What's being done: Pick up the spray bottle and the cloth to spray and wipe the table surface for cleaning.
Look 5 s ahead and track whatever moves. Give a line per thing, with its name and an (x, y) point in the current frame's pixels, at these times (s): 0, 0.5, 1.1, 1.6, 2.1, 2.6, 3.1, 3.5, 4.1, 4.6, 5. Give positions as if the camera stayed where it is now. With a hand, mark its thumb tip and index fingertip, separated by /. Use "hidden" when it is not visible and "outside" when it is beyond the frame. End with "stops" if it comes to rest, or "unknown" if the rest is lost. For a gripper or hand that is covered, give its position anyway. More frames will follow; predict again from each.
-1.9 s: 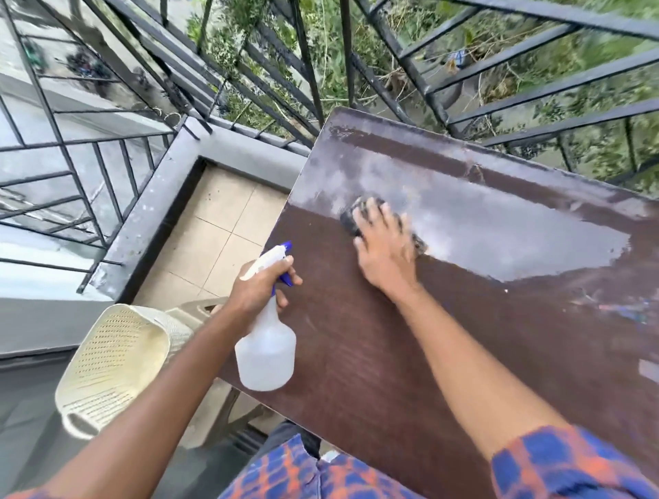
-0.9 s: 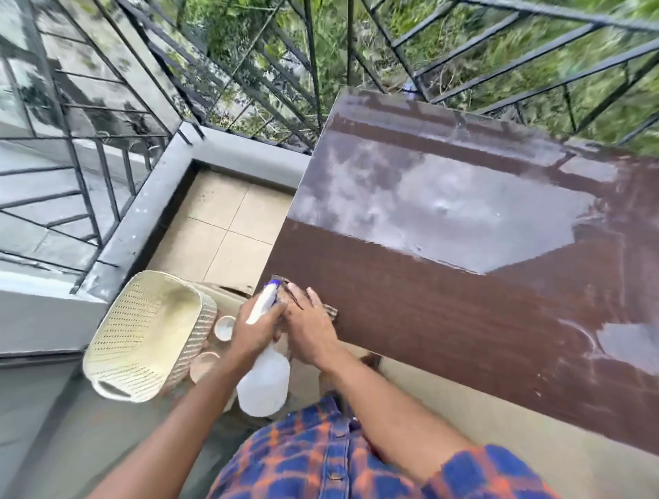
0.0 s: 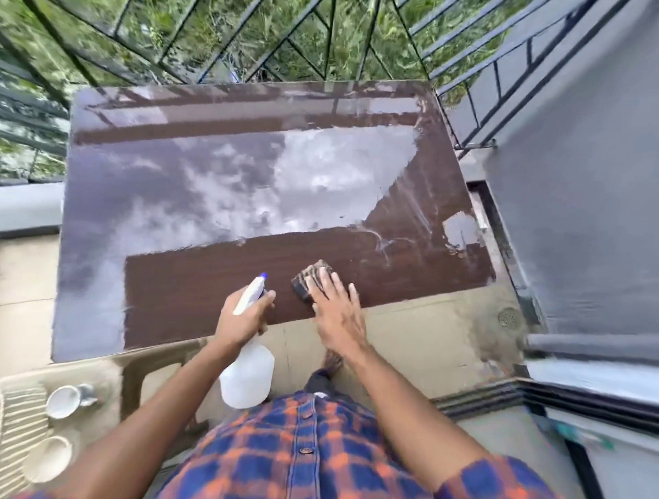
white spray bottle with blue nozzle: (247, 358) (312, 335) (344, 307) (328, 289) (312, 265) (291, 245) (290, 251) (350, 239) (404, 246) (404, 245) (404, 252)
dark checked cloth: (313, 282) (444, 259) (507, 267) (344, 236) (458, 220) (364, 197) (345, 199) (474, 192) (457, 244) (497, 223) (472, 242)
left hand: (271, 293)/(269, 304) (327, 272)/(326, 273) (364, 248)/(362, 255) (341, 231)/(344, 238) (321, 207)/(319, 210) (302, 187)/(300, 185) (295, 193)/(293, 198) (352, 184)/(351, 187) (416, 197)/(416, 200) (422, 196)/(418, 199) (425, 203)/(420, 208)
right hand: (320, 307)/(315, 278) (433, 281)/(441, 257) (511, 283)/(515, 259) (357, 264)/(343, 234) (462, 247)/(460, 218) (378, 223)/(371, 197) (357, 224)/(344, 198) (485, 210)/(480, 191) (471, 270)/(457, 244) (502, 245)/(504, 217) (488, 271)/(469, 246)

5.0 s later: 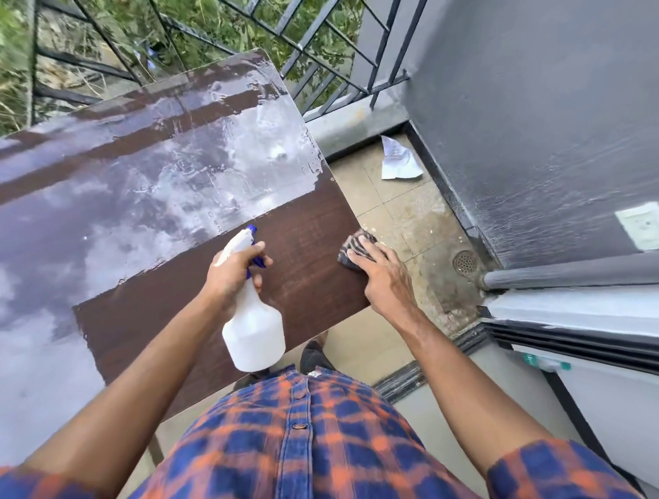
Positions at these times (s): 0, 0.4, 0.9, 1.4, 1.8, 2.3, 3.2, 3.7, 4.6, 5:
white spray bottle with blue nozzle: (252, 316) (261, 314) (267, 313) (263, 304) (181, 346) (80, 388) (77, 319) (142, 297) (181, 313) (152, 334)
dark checked cloth: (356, 250) (403, 283) (381, 280) (416, 264) (214, 236) (108, 277) (188, 172) (296, 132) (361, 160) (271, 169)
left hand: (265, 243)/(263, 248) (276, 241)/(274, 245) (281, 241)/(278, 244) (275, 232)/(273, 239) (158, 271)/(160, 273) (38, 319)/(39, 320) (54, 247)/(54, 247) (121, 229)/(123, 232) (164, 239)/(166, 242) (129, 260)/(129, 263)
right hand: (380, 280)/(354, 255) (429, 309)/(400, 281) (410, 303)/(371, 284) (431, 286)/(424, 254) (236, 252)/(219, 236) (116, 315)/(95, 296) (192, 200)/(181, 177) (302, 150)/(294, 126) (366, 174)/(361, 155) (278, 172)/(267, 150)

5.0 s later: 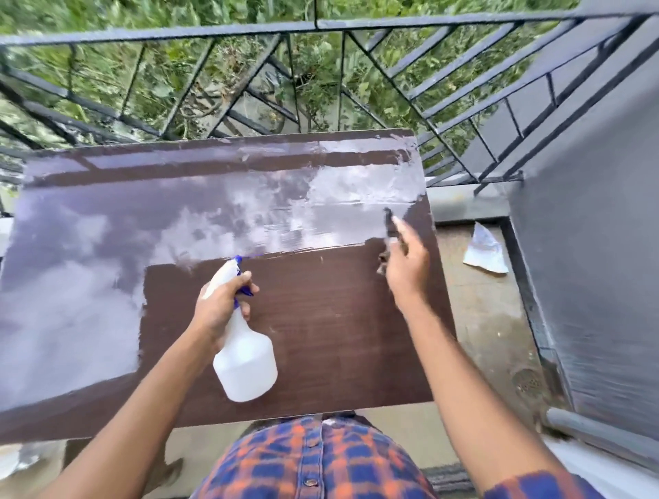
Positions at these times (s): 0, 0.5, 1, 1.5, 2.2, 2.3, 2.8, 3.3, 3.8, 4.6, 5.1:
white spray bottle with blue nozzle: (243, 346) (161, 381) (147, 364) (152, 324) (253, 301) (263, 300) (293, 261) (304, 267) (258, 274) (169, 248) (220, 217)
dark checked cloth: (390, 237) (180, 271) (160, 262) (204, 216) (419, 182) (400, 183) (423, 166) (391, 209) (369, 204) (187, 162) (373, 130)
left hand: (251, 274)/(250, 276) (144, 307)/(147, 312) (124, 297)/(131, 294) (142, 259)/(142, 260) (251, 236)/(251, 233) (262, 236)/(260, 227) (300, 199)/(300, 185) (315, 207)/(313, 194) (259, 213)/(257, 205) (159, 195)/(155, 191) (223, 162)/(221, 161)
right hand: (396, 242)/(394, 219) (175, 258)/(175, 243) (164, 294)/(153, 266) (196, 240)/(190, 218) (425, 197)/(420, 176) (401, 198)/(392, 176) (430, 181)/(424, 163) (394, 231)/(382, 207) (375, 220)/(365, 198) (190, 185)/(179, 168) (366, 145)/(371, 128)

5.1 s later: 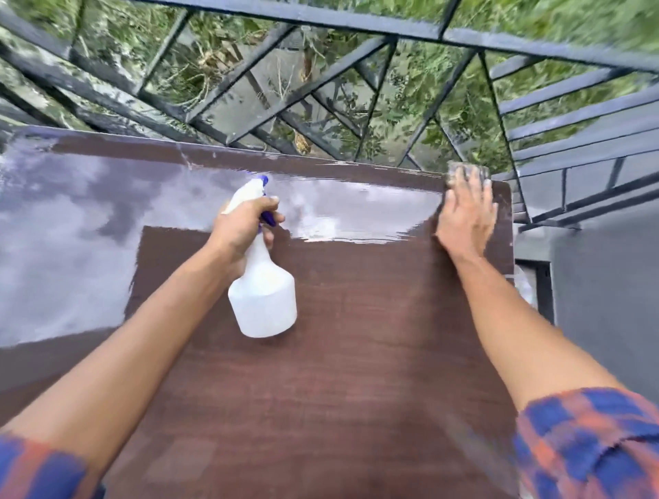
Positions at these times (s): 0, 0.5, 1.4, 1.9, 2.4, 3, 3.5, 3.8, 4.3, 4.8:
white spray bottle with blue nozzle: (262, 278) (278, 297) (375, 423) (391, 463) (368, 426) (333, 316) (259, 293) (241, 295) (244, 310) (240, 346)
dark checked cloth: (466, 178) (503, 228) outside (561, 424) (487, 299) (496, 194) (350, 164) (378, 188) (319, 191) (505, 280)
left hand: (276, 202)/(274, 202) (301, 222)/(292, 211) (419, 349)/(420, 333) (441, 385)/(434, 362) (398, 343)/(389, 309) (359, 240)/(355, 233) (270, 211)/(265, 205) (256, 215)/(254, 207) (268, 232)/(273, 230) (271, 265)/(269, 266)
right hand: (453, 195)/(462, 173) (497, 247)/(510, 225) outside (562, 446)/(568, 417) (472, 327)/(484, 296) (478, 211)/(497, 185) (324, 191)/(345, 161) (369, 219)/(383, 188) (302, 225)/(317, 197) (475, 290)/(509, 282)

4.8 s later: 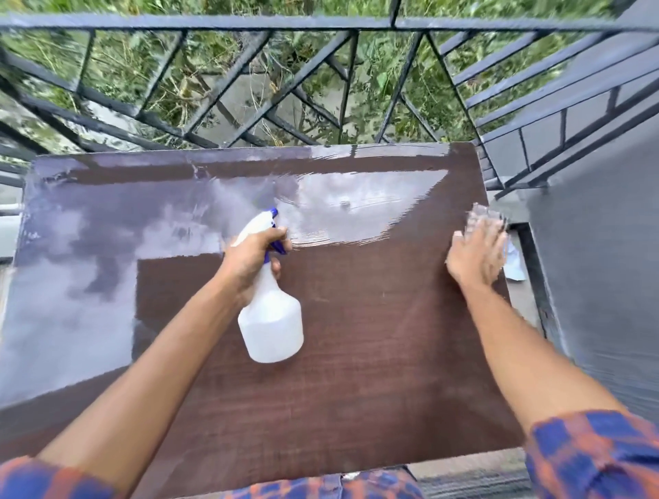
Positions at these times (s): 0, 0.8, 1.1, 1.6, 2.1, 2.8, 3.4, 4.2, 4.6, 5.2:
white spray bottle with blue nozzle: (270, 305) (288, 402) (302, 440) (318, 477) outside outside outside outside outside outside
dark checked cloth: (485, 223) (484, 280) (311, 350) (495, 360) (454, 392) (462, 421) (280, 437) (32, 430) (281, 367) outside
left hand: (285, 232)/(283, 232) (300, 310)/(295, 286) (318, 351)/(308, 318) (338, 386)/(325, 363) (345, 412)/(341, 410) (277, 427)/(275, 435) (37, 486)/(37, 491) outside outside outside
right hand: (462, 236)/(488, 225) (456, 297)/(476, 276) (316, 402)/(303, 366) (465, 381)/(481, 358) (453, 429)/(457, 394) (432, 450)/(457, 426) (249, 464)/(278, 430) (46, 455)/(36, 411) (269, 385)/(298, 358) (26, 434)/outside

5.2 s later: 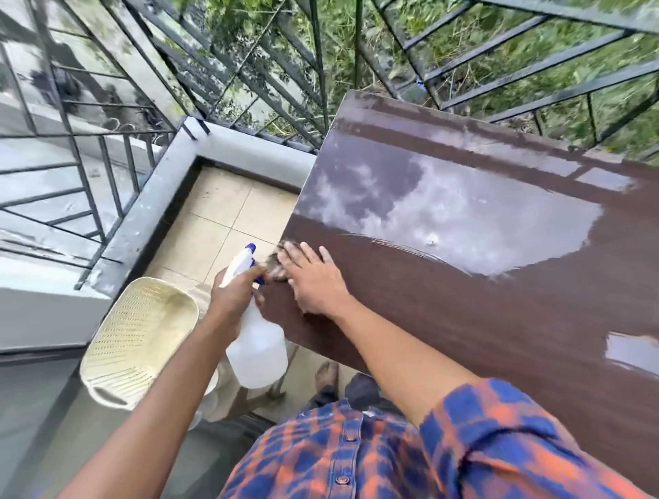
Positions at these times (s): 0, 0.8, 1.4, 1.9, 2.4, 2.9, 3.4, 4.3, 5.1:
white spray bottle with blue nozzle: (254, 333) (302, 311) (278, 271) (270, 244) (290, 225) (282, 191) (299, 162) (315, 148) (315, 163)
dark checked cloth: (282, 263) (301, 265) (417, 228) (362, 161) (447, 230) (336, 141) (474, 201) (536, 136) (368, 141)
left hand: (265, 266)/(264, 268) (311, 243)/(306, 247) (286, 210)/(287, 205) (280, 183)/(279, 175) (308, 169)/(307, 164) (300, 132)/(298, 117) (319, 112)/(321, 104) (339, 98)/(340, 99) (340, 111)/(342, 114)
right hand: (294, 279)/(283, 250) (310, 285)/(296, 264) (403, 248)/(420, 228) (364, 180)/(369, 154) (427, 249)/(449, 234) (341, 157)/(341, 132) (452, 216)/(480, 207) (521, 146)/(547, 136) (370, 162)/(374, 137)

